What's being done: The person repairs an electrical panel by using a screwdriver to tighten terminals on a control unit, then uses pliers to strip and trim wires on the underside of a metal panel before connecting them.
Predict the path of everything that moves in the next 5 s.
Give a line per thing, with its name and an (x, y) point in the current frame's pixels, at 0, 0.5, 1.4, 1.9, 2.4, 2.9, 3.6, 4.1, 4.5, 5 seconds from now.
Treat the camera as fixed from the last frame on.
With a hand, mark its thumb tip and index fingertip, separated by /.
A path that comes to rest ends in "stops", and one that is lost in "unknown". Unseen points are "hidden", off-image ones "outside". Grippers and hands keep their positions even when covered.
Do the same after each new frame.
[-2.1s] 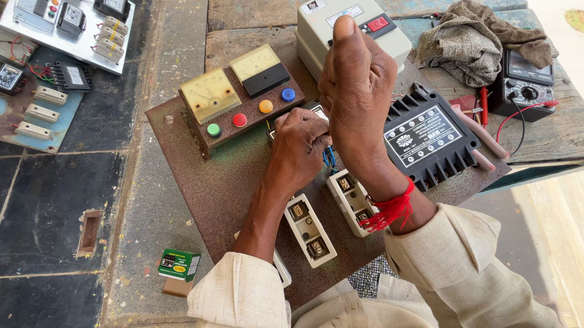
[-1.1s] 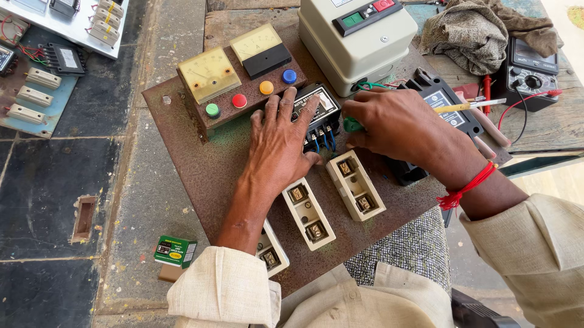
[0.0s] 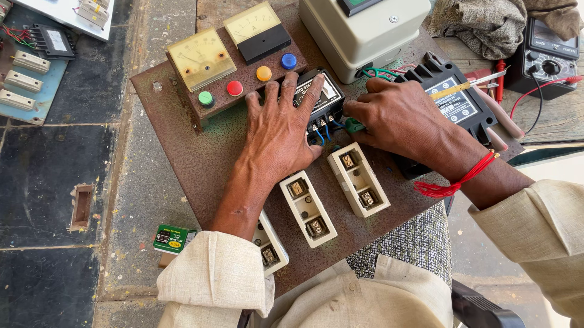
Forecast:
green-handled screwdriver with yellow shaft: (431, 97) (426, 98) (421, 94) (417, 93) (420, 108) (387, 143) (360, 120) (367, 118) stops
pair of red wires: hidden hidden hidden hidden (294, 151) (300, 149) (307, 150) hidden hidden hidden
left hand: (317, 150)/(318, 73) (318, 142)/(317, 74) (330, 145)/(319, 75) (327, 148)/(323, 76) (257, 123)/(254, 110) (293, 152)/(288, 157) (307, 148)/(304, 150) (311, 142)/(309, 144) (298, 139)/(298, 137) (297, 147)/(274, 143)
right hand: (352, 136)/(353, 110) (357, 136)/(358, 119) (354, 134)/(354, 121) (351, 133)/(353, 126) (363, 116)/(361, 99) (336, 111)/(361, 77) (358, 123)/(353, 96) (316, 154)/(316, 137) (309, 150)/(322, 149) (314, 150)/(323, 152)

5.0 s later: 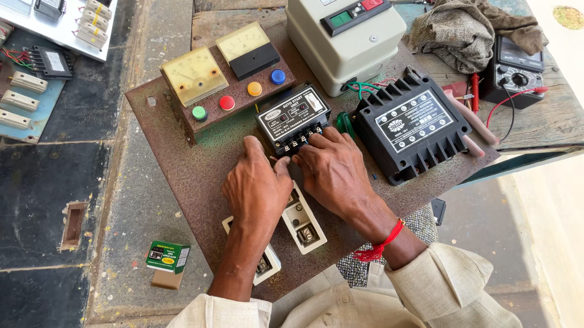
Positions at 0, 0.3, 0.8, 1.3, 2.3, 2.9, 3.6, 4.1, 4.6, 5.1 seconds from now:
pliers with pink handles: (468, 123) (468, 123) (468, 123) (468, 123) (468, 123) (468, 123) (468, 123) (468, 123) (468, 123) (466, 111)
left hand: (284, 160)/(262, 156) (283, 165)/(283, 165) (290, 161)/(286, 158) (289, 158)/(284, 165) (287, 157)/(281, 166) (287, 159)/(283, 161) (286, 164)/(291, 158) stops
right hand: (300, 162)/(309, 164) (299, 164)/(307, 165) (303, 153)/(309, 145) (306, 153)/(311, 146) (322, 203)/(359, 151) (333, 202)/(351, 159) (334, 198)/(353, 156) (329, 193)/(352, 154) (463, 134)/(474, 101) (463, 131)/(464, 97)

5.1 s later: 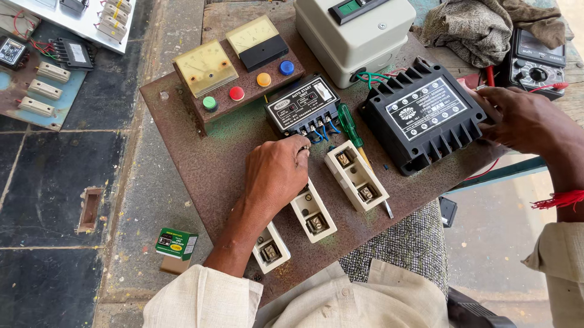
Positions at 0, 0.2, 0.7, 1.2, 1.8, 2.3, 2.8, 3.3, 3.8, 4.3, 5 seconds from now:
green-handled screwdriver with yellow shaft: (360, 150) (360, 150) (360, 150) (360, 150) (360, 150) (360, 150) (451, 154) outside (502, 70) (524, 71) (524, 71)
pliers with pink handles: (484, 106) (485, 103) (547, 46) (510, 86) (493, 87) (525, 91) (527, 142) outside (495, 91) (499, 96) (499, 96)
rusty metal control panel with mounted components: (310, 129) (310, 129) (310, 129) (310, 129) (310, 129) (310, 129) (310, 129) (310, 129) (310, 129) (310, 129) (311, 117)
left hand: (307, 151)/(307, 143) (308, 151)/(306, 144) (312, 152)/(309, 147) (306, 152)/(301, 141) (395, 207)/(388, 142) (386, 209)/(383, 172) (438, 230)/(441, 213) (580, 263)/outside (434, 205)/(455, 163) (400, 214)/(417, 178) (410, 201)/(432, 163)
right hand: (479, 127)/(482, 93) (481, 127)/(488, 93) (547, 84)/(535, 74) (471, 128)/(473, 104) (486, 115)/(495, 96) (500, 131)/(514, 116) (485, 169)/(482, 150) (538, 177)/(532, 151) (486, 110)/(496, 91) (471, 136)/(491, 110) (448, 171)/(448, 145)

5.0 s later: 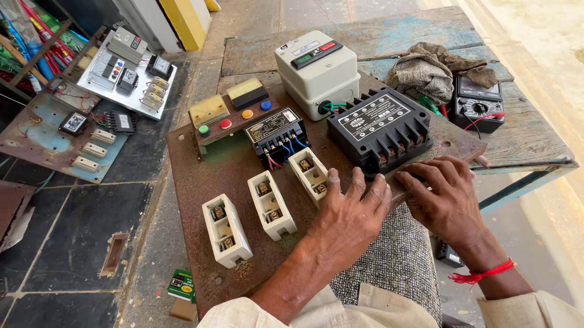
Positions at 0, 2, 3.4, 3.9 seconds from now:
rusty metal control panel with mounted components: (297, 159) (250, 25) (233, 52) (226, 54)
pair of red wires: (272, 162) (272, 162) (299, 101) (300, 107)
left hand: (374, 218)/(385, 185) outside (265, 1)/outside outside

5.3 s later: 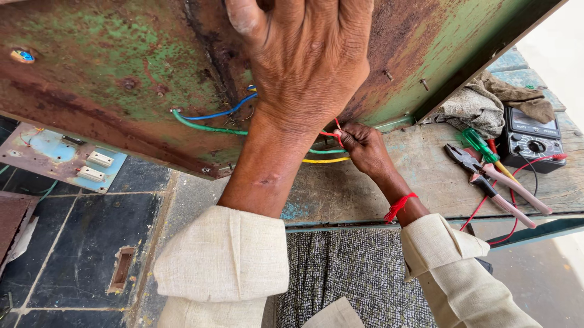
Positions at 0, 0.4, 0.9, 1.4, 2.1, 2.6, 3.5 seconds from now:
rusty metal control panel with mounted components: (265, 71) (262, 68) (257, 61) (260, 64) (250, 58) (246, 58) (246, 47)
pair of red wires: (334, 134) (337, 138) (335, 144) (338, 138) (324, 127) (315, 128) (323, 110)
left hand: (336, 13)/outside (355, 14)/outside (353, 7)/outside (350, 12)/outside outside (325, 11)/outside outside
right hand: (337, 133)/(341, 138) (337, 134)/(336, 136) (336, 137)/(341, 146) (342, 133)/(344, 137) (336, 131)/(337, 122) (330, 115)/(330, 105) (341, 101)/(345, 102)

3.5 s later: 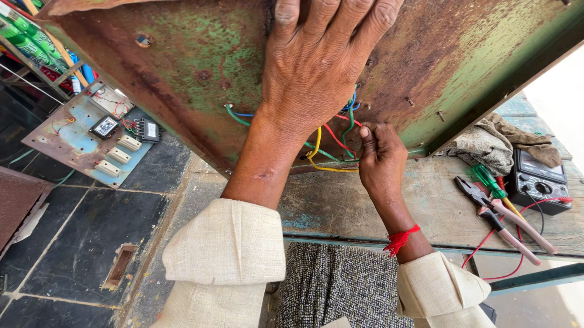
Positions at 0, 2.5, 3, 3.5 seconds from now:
pair of red wires: (347, 132) (441, 196) (454, 203) (457, 194)
right hand: (361, 128)/(364, 129) (501, 192)/(487, 196) (503, 212)/(491, 205) (495, 194)/(523, 173)

